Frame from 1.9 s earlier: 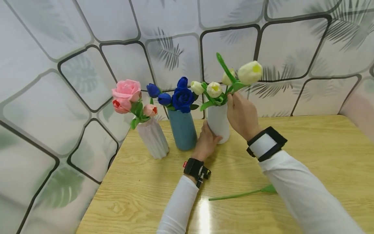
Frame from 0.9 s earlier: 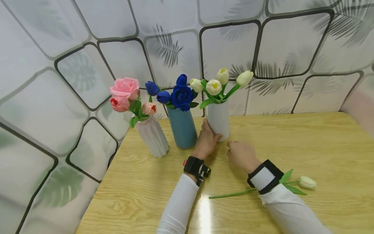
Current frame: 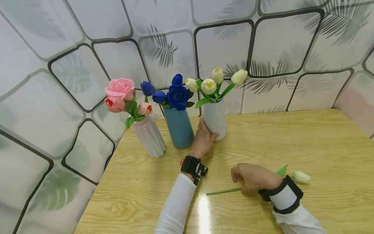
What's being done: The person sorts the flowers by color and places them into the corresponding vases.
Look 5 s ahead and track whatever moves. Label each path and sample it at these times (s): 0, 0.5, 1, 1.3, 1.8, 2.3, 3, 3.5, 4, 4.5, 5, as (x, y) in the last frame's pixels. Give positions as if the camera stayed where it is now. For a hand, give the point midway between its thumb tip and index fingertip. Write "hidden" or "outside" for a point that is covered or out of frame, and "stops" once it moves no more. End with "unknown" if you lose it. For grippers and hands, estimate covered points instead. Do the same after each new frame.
white tulip: (256, 186) (256, 160) (242, 151) (241, 150) (247, 145) (250, 139) (257, 146) (259, 161) (256, 118) (251, 75) (241, 74)
right hand: (240, 186) (234, 165) (231, 152) (232, 151) (239, 145) (238, 141) (234, 144) (235, 128) (229, 105) (228, 86) (221, 87)

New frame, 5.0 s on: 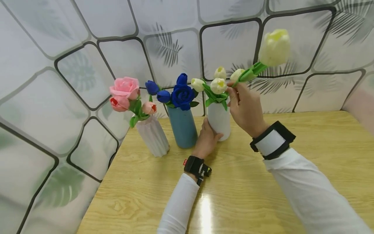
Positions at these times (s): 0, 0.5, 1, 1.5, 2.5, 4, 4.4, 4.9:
white tulip: (249, 74) (240, 70) (250, 72) (254, 70) (228, 87) stops
left hand: (214, 125) (214, 124) (214, 124) (214, 125) (214, 125) (215, 145) (223, 155) unknown
right hand: (227, 87) (225, 86) (229, 84) (234, 82) (232, 107) (245, 142) (238, 151) (245, 157)

